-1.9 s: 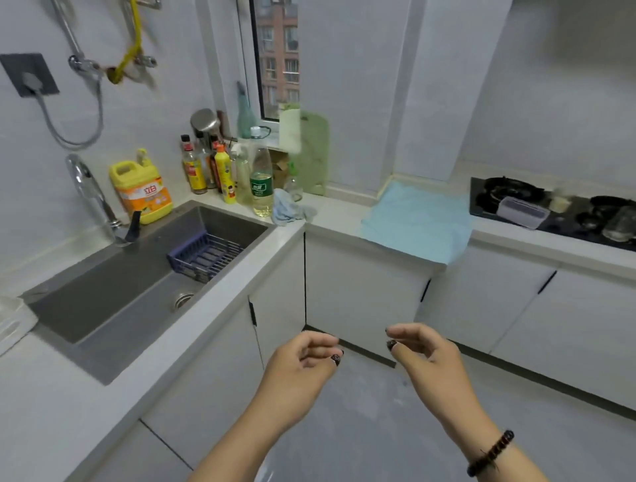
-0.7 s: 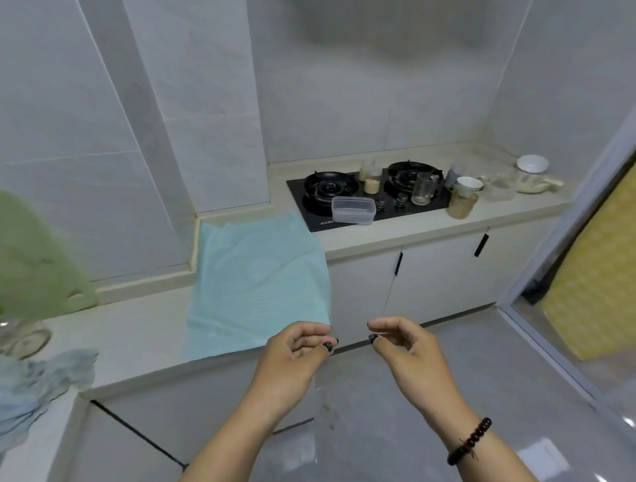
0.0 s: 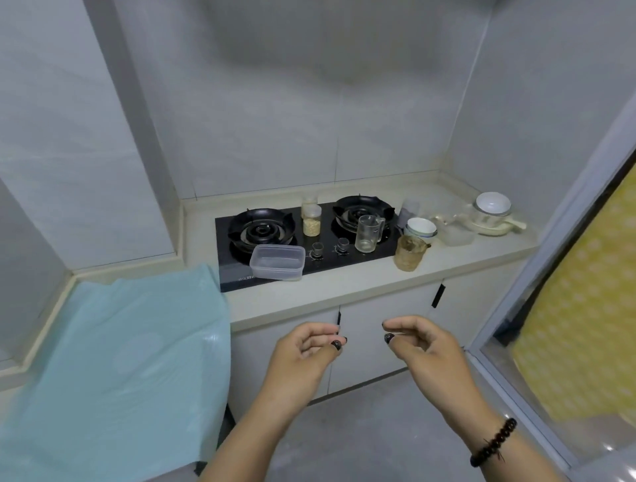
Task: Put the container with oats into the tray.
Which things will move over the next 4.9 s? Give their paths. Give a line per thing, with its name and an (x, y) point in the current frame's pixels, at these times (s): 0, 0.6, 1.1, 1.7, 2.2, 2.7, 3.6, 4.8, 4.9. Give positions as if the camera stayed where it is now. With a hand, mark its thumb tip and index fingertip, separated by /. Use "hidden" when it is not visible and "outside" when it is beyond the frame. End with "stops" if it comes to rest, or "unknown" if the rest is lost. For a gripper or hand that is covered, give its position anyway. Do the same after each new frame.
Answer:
clear lidded jar of oats: (312, 221) (312, 221) (312, 221) (312, 221) (312, 221) (311, 218) (328, 192) (302, 212) (301, 208)
left hand: (337, 345)/(341, 331) (348, 258)/(350, 248) (343, 217)/(348, 210) (357, 202)/(358, 197) (346, 197)/(343, 186) (325, 208)/(308, 196) (334, 167)/(322, 174) (292, 183)/(300, 192) (296, 173)/(299, 191)
right hand: (389, 339)/(381, 325) (381, 256)/(376, 247) (369, 217)/(364, 209) (380, 199)/(376, 192) (381, 191)/(376, 184) (357, 185)/(352, 179) (346, 182)/(340, 176) (307, 203)/(305, 191) (308, 201)/(306, 190)

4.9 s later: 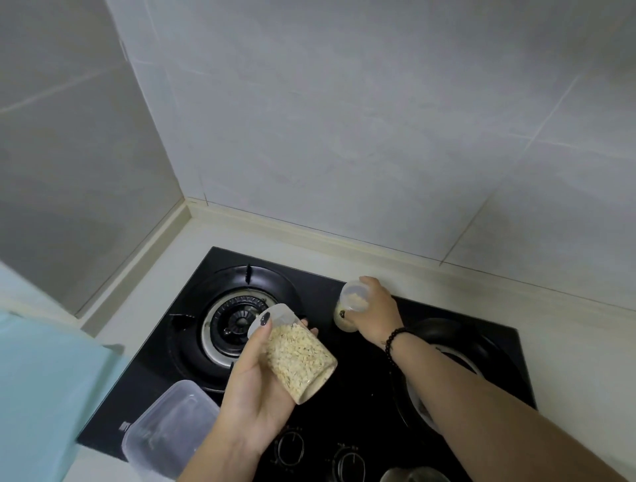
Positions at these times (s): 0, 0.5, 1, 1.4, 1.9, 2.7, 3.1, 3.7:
clear lidded jar of oats: (294, 355) (303, 366) (380, 469) outside (415, 455) outside outside hidden
clear lidded jar of oats: (352, 306) (418, 334) outside outside outside outside outside hidden
lidded jar of gray powder: outside outside outside (579, 479) (580, 474) outside outside outside
left hand: (280, 317)/(304, 321) (290, 340)/(340, 332) (390, 476)/(467, 453) outside (423, 429)/(515, 451) outside/(485, 481) outside unknown
right hand: (344, 312)/(360, 278) (423, 320)/(449, 276) outside/(514, 422) outside outside/(624, 456) outside outside unknown

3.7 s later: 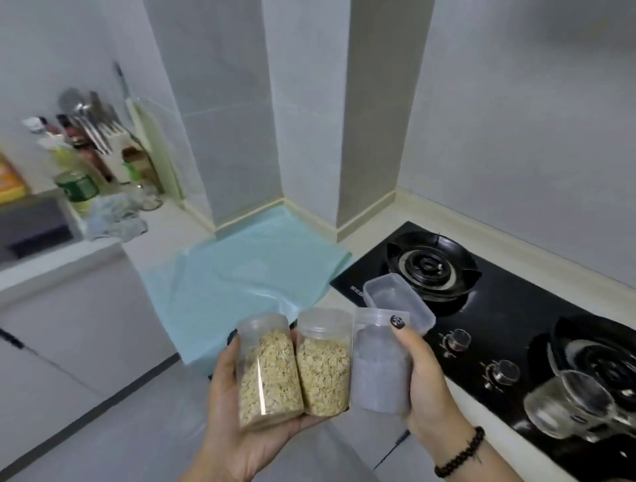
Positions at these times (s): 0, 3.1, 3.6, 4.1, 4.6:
clear lidded jar of oats: (268, 372) hidden hidden hidden outside
clear lidded jar of oats: (324, 362) outside outside outside outside
lidded jar of gray powder: (381, 361) outside outside hidden outside
right hand: (386, 327)/(363, 326) outside outside unknown

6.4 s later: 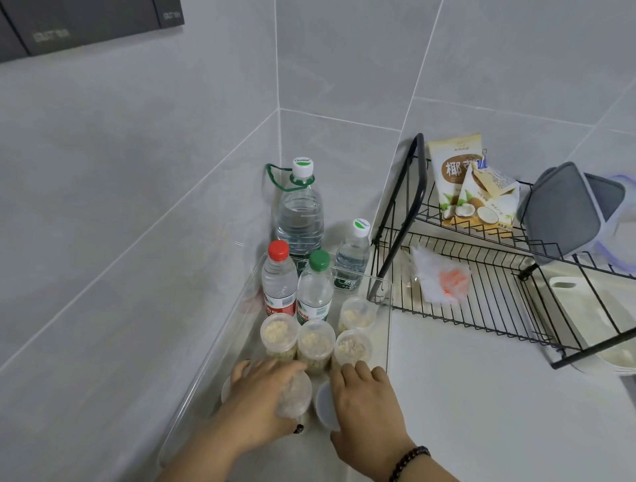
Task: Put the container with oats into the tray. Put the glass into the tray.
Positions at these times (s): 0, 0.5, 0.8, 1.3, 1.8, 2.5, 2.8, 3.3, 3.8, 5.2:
clear lidded jar of oats: (229, 390) (261, 389) (264, 364) (249, 362) (249, 362) (249, 362) (249, 362) (249, 362) (249, 362) hidden
clear lidded jar of oats: (292, 396) (291, 406) (291, 406) (293, 405) (303, 393) (301, 384) (293, 378) (293, 378) (293, 378) hidden
lidded jar of gray powder: (329, 405) (331, 406) (332, 402) (329, 401) (331, 399) (335, 405) (349, 408) (349, 408) (349, 408) hidden
left hand: (300, 421)/(309, 360) (263, 402)/(279, 360) (268, 382)/(271, 341) (266, 464)/(295, 401) (295, 450)/(320, 377) (318, 422)/(318, 365) (378, 427)/(381, 387) (504, 481)/(514, 453) outside unknown
right hand: (347, 474)/(344, 417) (345, 412)/(341, 375) (346, 406)/(344, 377) (343, 461)/(344, 417) (345, 451)/(344, 413) (333, 452)/(338, 409) (413, 415)/(406, 372) (558, 477)/(550, 441) outside unknown

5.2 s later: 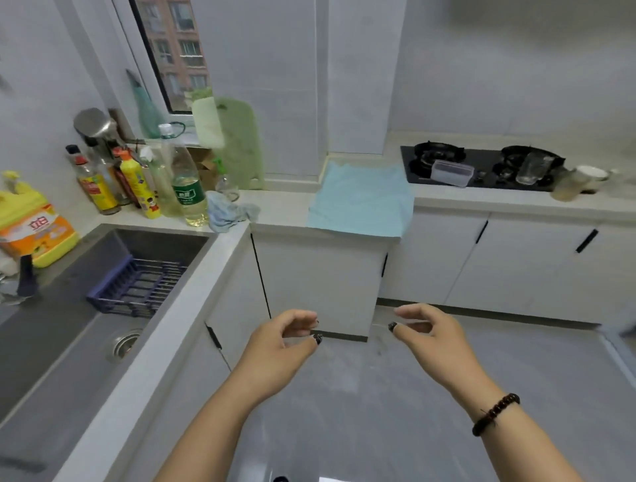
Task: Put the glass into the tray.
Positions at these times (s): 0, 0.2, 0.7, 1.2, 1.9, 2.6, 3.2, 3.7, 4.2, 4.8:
left hand: (314, 339)/(319, 318) (335, 297)/(340, 282) (360, 204)/(365, 195) (395, 190)/(402, 183) (528, 166)/(535, 159) (556, 150)/(563, 144) (575, 154)/(582, 151) (565, 169)/(563, 172) (560, 175)/(557, 178) (562, 173)/(562, 177)
right hand: (392, 323)/(392, 311) (398, 290)/(400, 281) (404, 205)/(406, 200) (432, 189)/(434, 184) (562, 157)/(564, 154) (586, 147)/(587, 146) (609, 149)/(611, 148) (619, 152)/(617, 152) (622, 160)/(620, 159) (612, 179)/(604, 182)

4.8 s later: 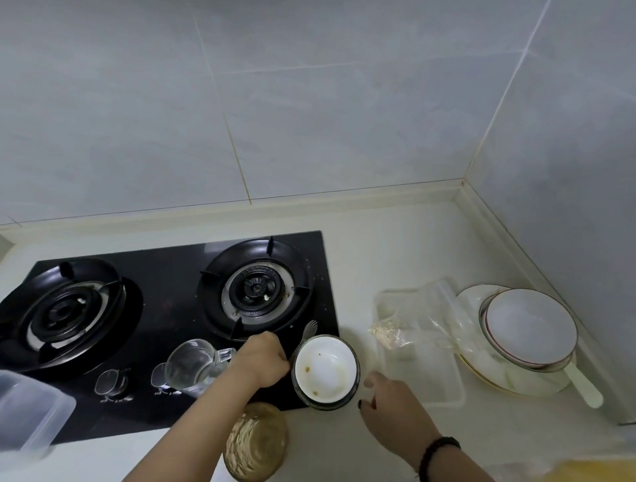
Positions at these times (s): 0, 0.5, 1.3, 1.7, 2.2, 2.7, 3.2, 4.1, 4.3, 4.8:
clear plastic fork: (304, 340) (292, 333) (284, 329) (213, 329) (181, 362) (181, 382) (182, 371) stops
clear plastic fork: hidden hidden hidden hidden (289, 347) (269, 393) (251, 452) hidden hidden hidden
amber textured glass: (255, 441) (255, 441) (255, 441) (255, 441) (255, 441) (255, 441) (255, 441) (252, 446) (254, 442) (195, 456)
left hand: (278, 367)/(279, 374) (277, 364)/(274, 367) (274, 367)/(270, 370) (205, 374)/(201, 378) (140, 386)/(146, 386) (161, 375)/(161, 375) (179, 402)/(177, 399) (193, 478)/(210, 462) outside outside/(166, 451)
right hand: (364, 398)/(362, 382) (363, 398)/(365, 375) (375, 395)/(373, 402) (384, 384)/(387, 399) (285, 387)/(276, 391) (277, 432)/(269, 443) (251, 481)/outside outside/(224, 406) outside/(223, 397) outside/(146, 400)

